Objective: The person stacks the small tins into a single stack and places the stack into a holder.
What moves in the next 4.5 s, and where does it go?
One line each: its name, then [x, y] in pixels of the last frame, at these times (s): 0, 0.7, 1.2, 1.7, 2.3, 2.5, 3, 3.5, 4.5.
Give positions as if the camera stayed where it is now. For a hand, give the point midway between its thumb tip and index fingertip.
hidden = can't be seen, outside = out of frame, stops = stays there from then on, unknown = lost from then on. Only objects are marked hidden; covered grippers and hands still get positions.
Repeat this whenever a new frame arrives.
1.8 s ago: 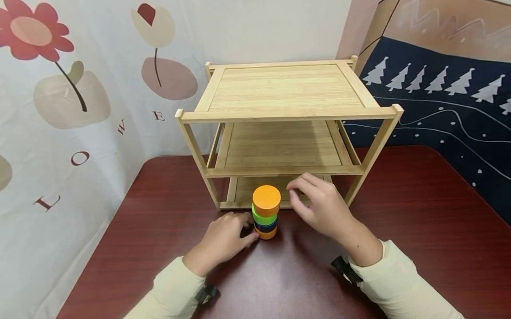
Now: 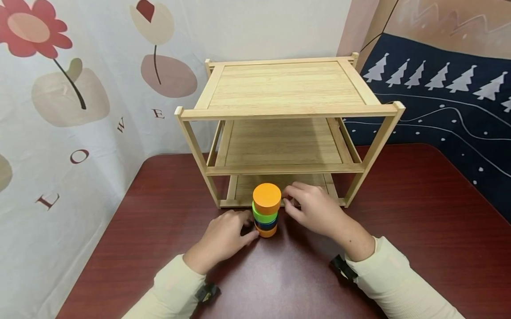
right hand: [277, 201] [276, 203] [275, 206] [274, 208] [271, 212] [271, 214] [270, 218] [270, 218] [266, 226]

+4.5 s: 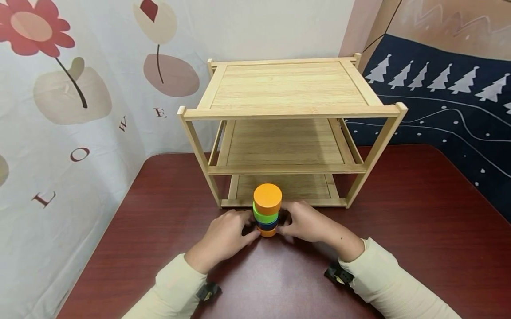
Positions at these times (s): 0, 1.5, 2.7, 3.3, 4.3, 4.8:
left hand: [250, 230] [250, 229] [258, 206] stops

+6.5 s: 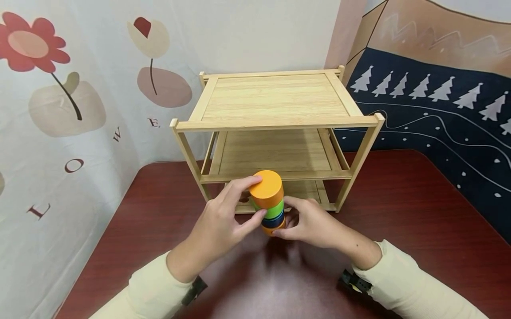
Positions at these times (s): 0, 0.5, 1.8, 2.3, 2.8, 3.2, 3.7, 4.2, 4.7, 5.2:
stack of colorful small tins: [270, 205] [272, 201] [274, 194] [274, 189] [275, 184] [278, 176] [277, 170] [276, 159] [279, 149] [281, 141]
left hand: [256, 197] [257, 193] [258, 185] [257, 180] [258, 175] [260, 166] [258, 157] [257, 143] [260, 129] [264, 118]
right hand: [266, 223] [267, 221] [270, 215] [271, 211] [271, 207] [273, 201] [272, 196] [274, 187] [275, 178] [278, 170]

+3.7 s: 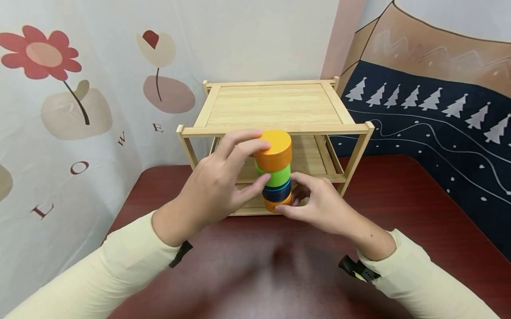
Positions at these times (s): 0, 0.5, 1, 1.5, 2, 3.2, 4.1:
stack of colorful small tins: [275, 173] [275, 162] [278, 153] [280, 146] [283, 135] [284, 117] [281, 105]
left hand: [259, 160] [258, 148] [261, 135] [265, 125] [268, 113] [268, 93] [264, 76]
right hand: [271, 197] [272, 189] [274, 180] [277, 173] [281, 165] [281, 149] [277, 139]

